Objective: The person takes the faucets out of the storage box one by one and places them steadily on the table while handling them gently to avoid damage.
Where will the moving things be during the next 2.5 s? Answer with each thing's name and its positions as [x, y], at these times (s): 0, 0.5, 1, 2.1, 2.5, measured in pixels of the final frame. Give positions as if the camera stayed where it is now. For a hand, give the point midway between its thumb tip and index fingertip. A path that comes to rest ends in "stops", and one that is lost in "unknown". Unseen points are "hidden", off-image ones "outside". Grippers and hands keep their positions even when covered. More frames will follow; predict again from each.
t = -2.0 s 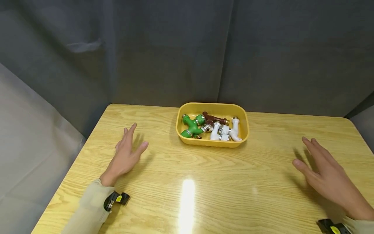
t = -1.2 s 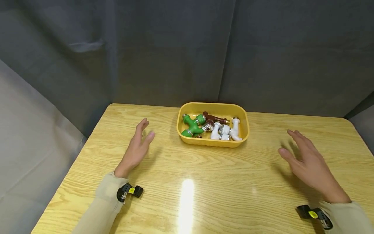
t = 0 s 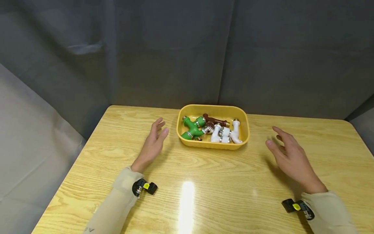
left hand: [171, 123] [177, 121] [179, 120] [185, 119] [185, 118]
right hand: [274, 134] [269, 129] [262, 128] [252, 125] [249, 123]

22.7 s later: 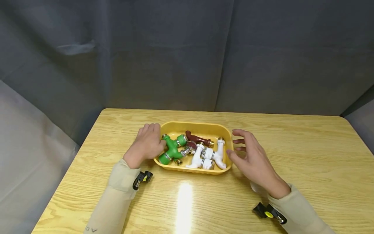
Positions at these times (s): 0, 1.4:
right hand: [235, 141] [219, 137]

